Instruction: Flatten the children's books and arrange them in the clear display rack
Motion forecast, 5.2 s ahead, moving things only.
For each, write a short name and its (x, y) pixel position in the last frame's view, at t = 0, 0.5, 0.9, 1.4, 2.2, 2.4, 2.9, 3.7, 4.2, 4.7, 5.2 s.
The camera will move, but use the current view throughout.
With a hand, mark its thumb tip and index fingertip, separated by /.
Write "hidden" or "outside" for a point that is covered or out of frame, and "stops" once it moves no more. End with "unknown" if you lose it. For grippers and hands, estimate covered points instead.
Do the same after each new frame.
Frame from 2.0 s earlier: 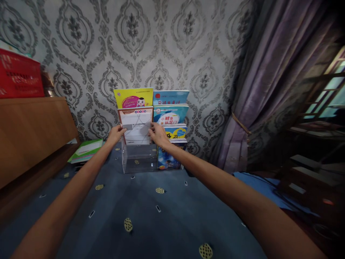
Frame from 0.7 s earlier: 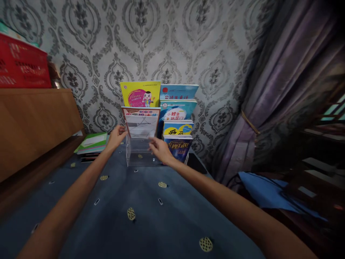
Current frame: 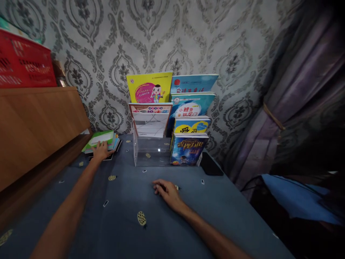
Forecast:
green children's book: (99, 141) (101, 142) (101, 142) (105, 156) (120, 186) (122, 193) (129, 206) (148, 194) stops
left hand: (113, 148)/(108, 142) (107, 152)/(106, 145) (103, 150)/(106, 149) (109, 169)/(112, 169) (121, 176)/(119, 167) (123, 181)/(121, 172) (132, 194)/(131, 181) (151, 184)/(148, 173) (151, 183)/(148, 172) (146, 180)/(144, 170) (139, 176)/(138, 168)
right hand: (156, 185)/(151, 184) (156, 186)/(150, 185) (156, 186)/(151, 185) (156, 187)/(150, 186) (156, 187)/(149, 185) (156, 187)/(149, 185) (156, 186)/(150, 184) (154, 179)/(147, 174) (152, 177)/(148, 170) (155, 178)/(154, 168) (156, 177)/(154, 169)

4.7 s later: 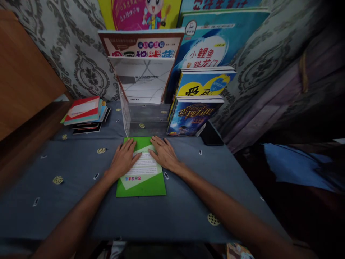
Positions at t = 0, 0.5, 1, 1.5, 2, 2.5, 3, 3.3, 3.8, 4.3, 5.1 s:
left hand: (139, 152)/(137, 142) (132, 149)/(130, 140) (131, 149)/(130, 140) (136, 148)/(139, 140) (150, 145)/(154, 140) (152, 145)/(157, 139) (151, 145)/(159, 143) (151, 147)/(159, 145) (152, 151)/(160, 152) (153, 159)/(162, 160) (154, 174)/(166, 176)
right hand: (150, 150)/(148, 140) (150, 149)/(148, 141) (157, 154)/(153, 145) (156, 153)/(152, 145) (156, 153)/(152, 145) (161, 150)/(155, 138) (162, 150)/(158, 134) (162, 149)/(158, 135) (162, 149)/(157, 137) stops

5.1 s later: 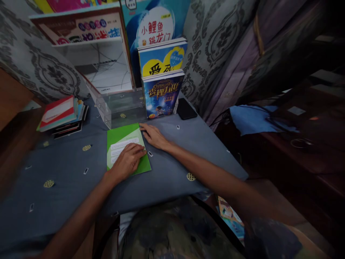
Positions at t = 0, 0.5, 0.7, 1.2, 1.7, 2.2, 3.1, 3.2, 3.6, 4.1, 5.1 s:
left hand: (139, 155)/(150, 154) (142, 170)/(153, 168) (142, 173)/(153, 171) (142, 179)/(150, 171) (135, 184)/(142, 175) (109, 192)/(119, 180) (109, 191)/(116, 187) (108, 191)/(117, 185) (107, 193)/(116, 181) (106, 193)/(116, 181) (110, 179)/(120, 172)
right hand: (144, 133)/(137, 125) (144, 133)/(137, 125) (144, 133)/(136, 126) (146, 165)/(135, 156) (147, 167)/(136, 158) (146, 168)/(135, 160) (111, 192)/(102, 183) (111, 187)/(103, 180) (112, 162)/(104, 158) (109, 142)/(105, 139) (114, 143)/(113, 137)

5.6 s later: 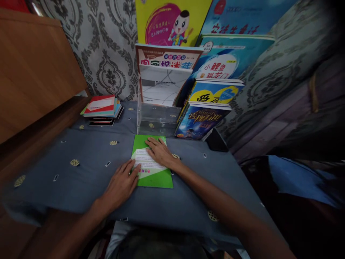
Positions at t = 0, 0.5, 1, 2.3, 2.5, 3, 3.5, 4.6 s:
left hand: (136, 175)/(141, 166) (136, 175)/(141, 165) (138, 149)/(141, 142) (132, 182)/(144, 175) (131, 186)/(142, 182) (143, 142)/(147, 138) (145, 160)/(152, 157) (142, 172)/(151, 169)
right hand: (147, 149)/(144, 142) (148, 148)/(146, 141) (148, 148)/(146, 141) (148, 148)/(146, 141) (148, 148)/(146, 141) (155, 144)/(149, 138) (154, 145)/(149, 138) (160, 195)/(151, 185)

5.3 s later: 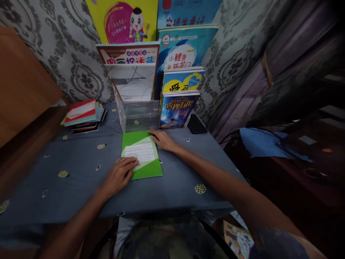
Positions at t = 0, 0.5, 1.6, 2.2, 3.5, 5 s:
green children's book: (141, 153) (140, 154) (144, 189) (140, 153) (151, 164) (151, 164)
left hand: (132, 167)/(141, 162) (132, 168)/(140, 163) (122, 215)/(141, 203) (121, 128)/(118, 128) (128, 147)/(133, 143) (130, 146)/(131, 145)
right hand: (152, 136)/(146, 132) (157, 170)/(150, 162) (172, 215)/(160, 207) (165, 154)/(166, 159) (128, 158)/(126, 149) (159, 139)/(155, 135)

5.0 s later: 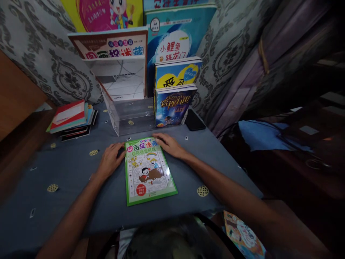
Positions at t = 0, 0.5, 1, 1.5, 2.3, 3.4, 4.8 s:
green children's book: (149, 169) (149, 169) (149, 169) (149, 169) (149, 169) (149, 169) (124, 178)
left hand: (125, 151)/(126, 150) (131, 150)/(134, 146) (153, 148)/(159, 143) (158, 163)/(169, 161) (161, 195)/(176, 194) (124, 183)/(134, 175) (134, 156)/(130, 149)
right hand: (155, 140)/(151, 137) (158, 134)/(154, 134) (158, 134)/(153, 133) (158, 136)/(153, 134) (158, 138)/(153, 135) (157, 142)/(151, 137) (153, 147)/(151, 151)

